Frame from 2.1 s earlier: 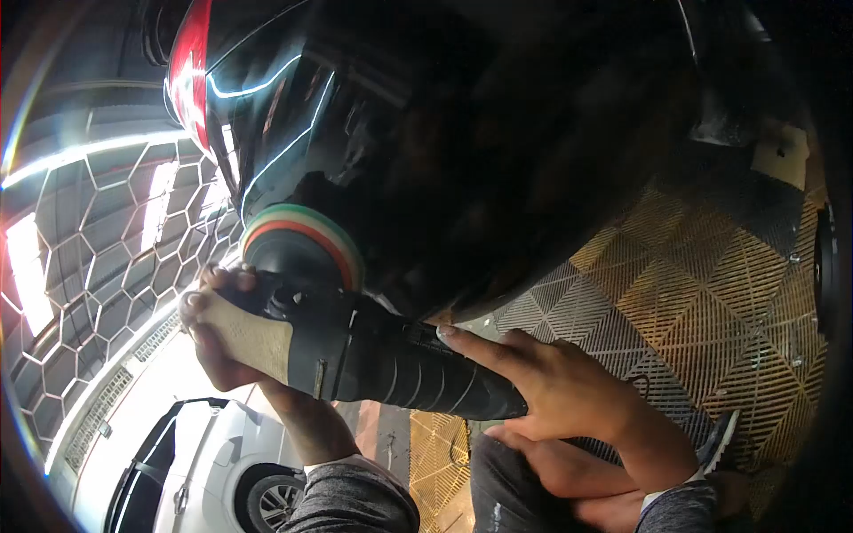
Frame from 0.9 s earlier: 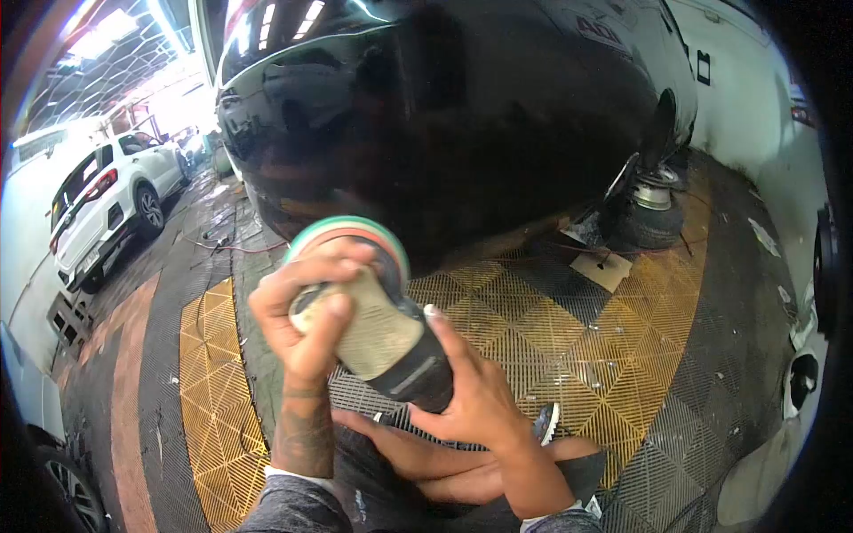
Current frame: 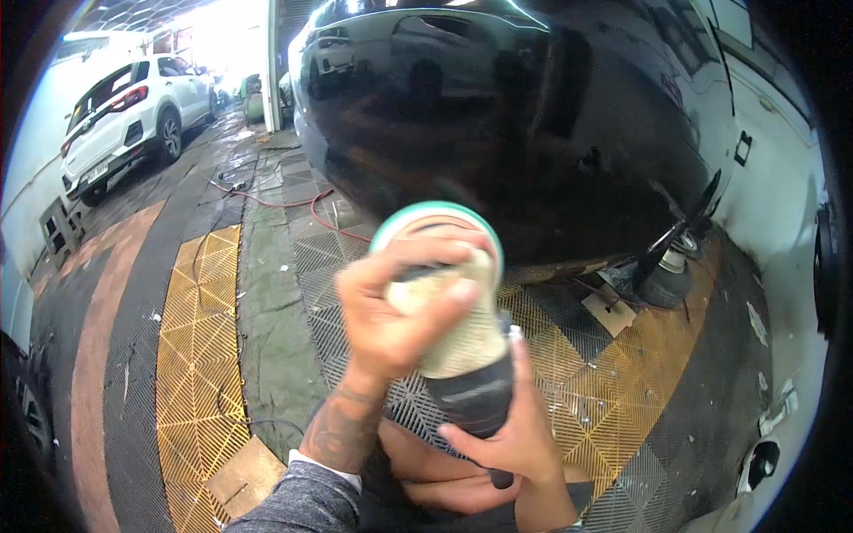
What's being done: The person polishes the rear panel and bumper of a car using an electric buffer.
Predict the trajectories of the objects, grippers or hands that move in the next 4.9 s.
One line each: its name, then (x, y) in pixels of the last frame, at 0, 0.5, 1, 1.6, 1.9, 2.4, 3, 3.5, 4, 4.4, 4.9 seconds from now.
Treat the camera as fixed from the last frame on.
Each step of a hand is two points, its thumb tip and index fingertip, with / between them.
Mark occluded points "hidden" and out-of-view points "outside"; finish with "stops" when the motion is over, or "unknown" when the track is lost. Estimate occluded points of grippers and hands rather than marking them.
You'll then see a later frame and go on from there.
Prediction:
electric buffer with green pad: (464, 370) (472, 365) (428, 350) (626, 317) (646, 264) (579, 150) (714, 116) (687, 84) (661, 63) (717, 128) (614, 25)
left hand: (465, 291)/(465, 251) (475, 279)/(469, 237) (409, 275)/(400, 233) (699, 259)/(704, 229) (728, 180)/(721, 150) outside unknown
right hand: (445, 435)/(516, 331) (450, 429)/(524, 326) (416, 401)/(483, 305) (570, 331)/(633, 278) (575, 292)/(674, 219) (549, 405)/(614, 285) (701, 311)/(712, 219) (690, 341)/(718, 209) (676, 355)/(708, 205) (724, 312)/(727, 221) (604, 400)/(676, 209)

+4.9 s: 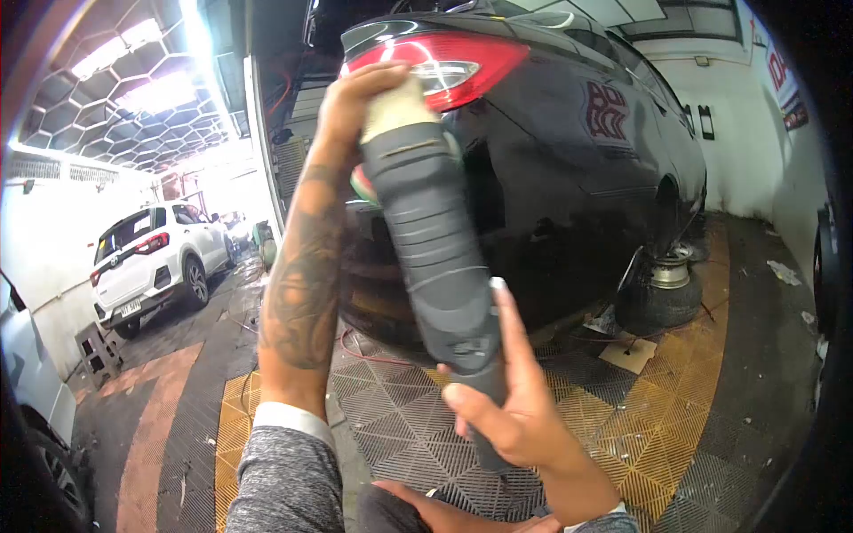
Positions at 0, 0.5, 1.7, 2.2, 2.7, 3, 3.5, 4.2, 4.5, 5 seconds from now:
electric buffer with green pad: (424, 213) (487, 219) (581, 289) (606, 282) (550, 323) (604, 314) (544, 320) (606, 304) (610, 320) (507, 401)
left hand: (394, 70)/(408, 64) (457, 73)/(465, 70) (613, 205)/(604, 185) (646, 210)/(635, 199) (575, 237)/(566, 220) (629, 245)/(606, 198) (580, 359)/(563, 337) (628, 332)/(616, 320) (626, 345)/(612, 335) (547, 415)/(529, 385)
right hand: (454, 395)/(501, 286) (526, 398)/(549, 298) (559, 384)/(568, 379) (566, 379)/(568, 377) (528, 401)/(540, 388) (563, 389)/(576, 377) (533, 409)/(546, 387) (570, 393)/(575, 385) (568, 400)/(571, 392) (503, 448)/(505, 438)

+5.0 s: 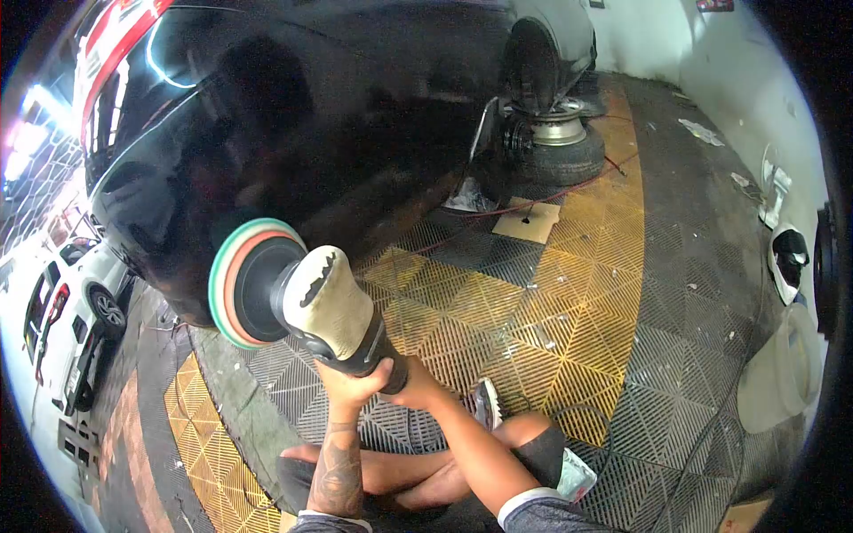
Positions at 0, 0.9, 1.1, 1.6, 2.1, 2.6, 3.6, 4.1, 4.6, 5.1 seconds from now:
electric buffer with green pad: (349, 341) (393, 323) (364, 347) (257, 381) (325, 387) (241, 363) (195, 397) (204, 401) (146, 362) (175, 392)
left hand: (388, 361)/(357, 322) (404, 359)/(349, 323) (357, 388)/(314, 347) (251, 418)/(266, 367) (331, 422)/(330, 369) (234, 392)/(252, 349) (183, 411)/(210, 384) (197, 418)/(211, 396) (132, 350)/(159, 344) (171, 403)/(196, 384)
right hand: (378, 391)/(380, 376) (376, 384)/(389, 349) (365, 402)/(374, 361) (300, 430)/(297, 382) (343, 427)/(340, 385) (281, 404)/(280, 366) (237, 466)/(243, 422) (249, 472)/(258, 434) (168, 407)/(176, 393) (216, 475)/(224, 436)

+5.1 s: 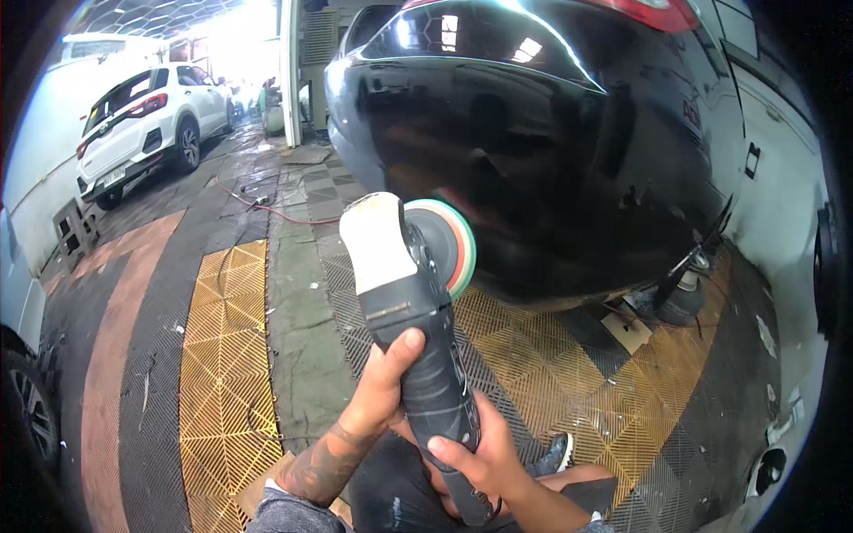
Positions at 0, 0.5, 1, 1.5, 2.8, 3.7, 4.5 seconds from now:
electric buffer with green pad: (409, 317) (483, 378) (409, 317) (496, 384) (529, 322) (517, 297) (531, 176)
left hand: (414, 330)/(435, 322) (508, 405)/(506, 376) (417, 333)/(429, 316) (529, 408)/(517, 377) (558, 365)/(515, 284) (558, 205)/(505, 105) outside
right hand: (435, 441)/(441, 394) (497, 485)/(503, 423) (441, 430)/(444, 380) (506, 471)/(507, 424) (521, 421)/(528, 359) (509, 403)/(507, 342) (545, 357)/(523, 258)

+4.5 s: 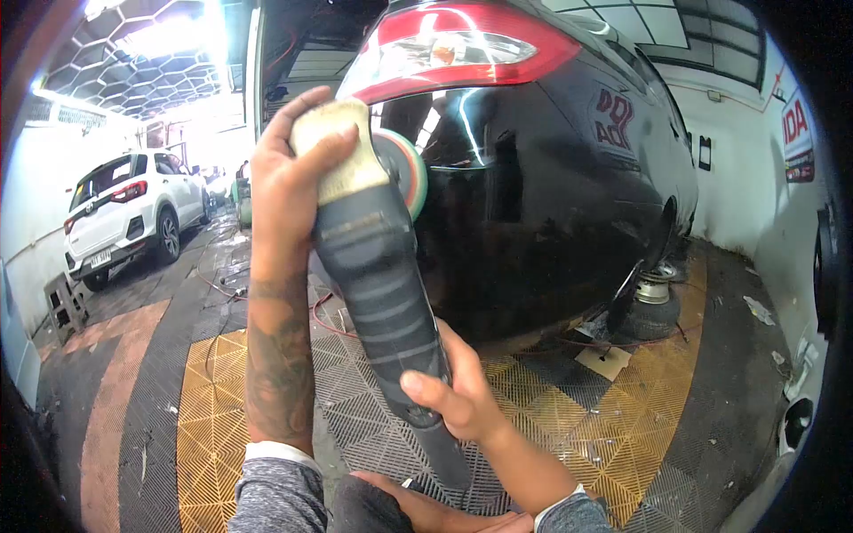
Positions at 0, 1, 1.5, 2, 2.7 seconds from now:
electric buffer with green pad: (371, 260) (459, 186) (608, 211) (418, 187) (625, 233)
left hand: (351, 131)/(330, 99) (443, 29)/(441, 22) (623, 94)/(617, 80) (403, 28)/(418, 24) (649, 135)/(643, 125)
right hand: (407, 379)/(398, 315) (537, 328)/(478, 282) (624, 376)/(589, 362) (449, 422)/(459, 324) (579, 402)/(573, 401)

